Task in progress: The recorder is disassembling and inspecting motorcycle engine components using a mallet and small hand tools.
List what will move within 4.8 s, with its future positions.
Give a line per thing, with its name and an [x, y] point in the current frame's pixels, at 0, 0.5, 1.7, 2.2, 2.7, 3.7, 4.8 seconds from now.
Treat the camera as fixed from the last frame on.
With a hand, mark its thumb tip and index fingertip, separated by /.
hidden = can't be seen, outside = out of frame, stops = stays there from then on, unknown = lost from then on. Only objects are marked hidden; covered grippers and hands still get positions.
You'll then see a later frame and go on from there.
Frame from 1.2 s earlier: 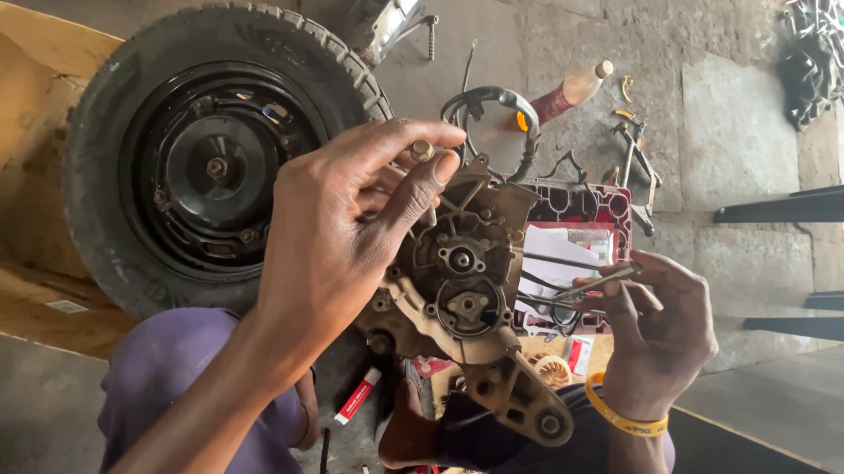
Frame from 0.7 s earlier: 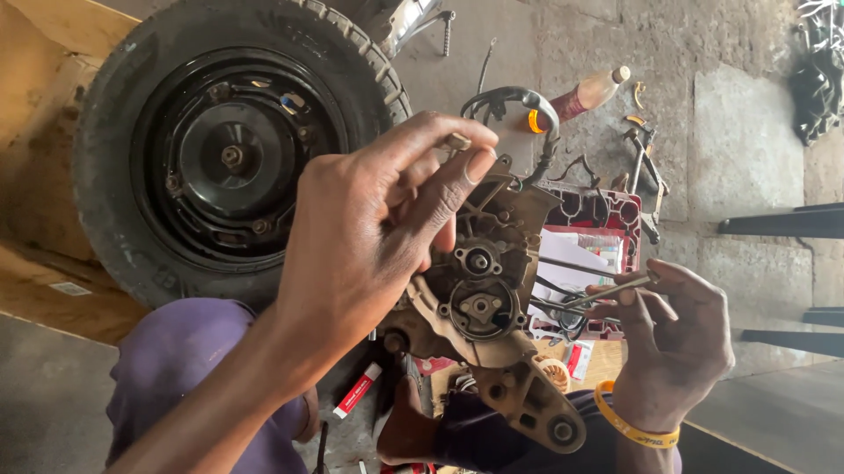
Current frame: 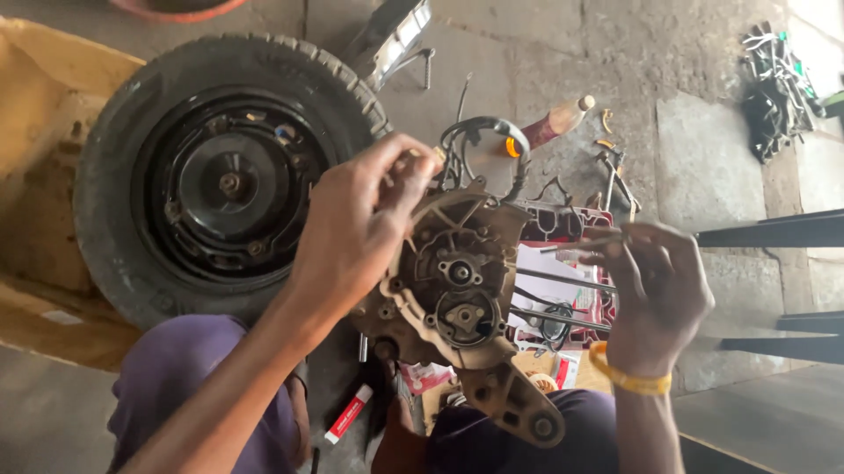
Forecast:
hex-head metal bolt: [419, 157] [406, 171] [315, 156] [238, 120] [288, 130] [293, 129] hidden
long steel bolt: [580, 245] [595, 250] [533, 232] [427, 239] [401, 258] hidden hidden
left hand: [430, 163]/[438, 169] [423, 175]/[434, 164] [329, 149]/[348, 124] [249, 123]/[264, 99] [296, 138]/[311, 117] [301, 138]/[317, 119] [427, 210]/[427, 158]
right hand: [611, 245]/[628, 224] [618, 232]/[623, 210] [558, 224]/[571, 206] [459, 230]/[458, 209] [426, 255]/[413, 235] [452, 275]/[424, 264] [695, 363]/[686, 348]

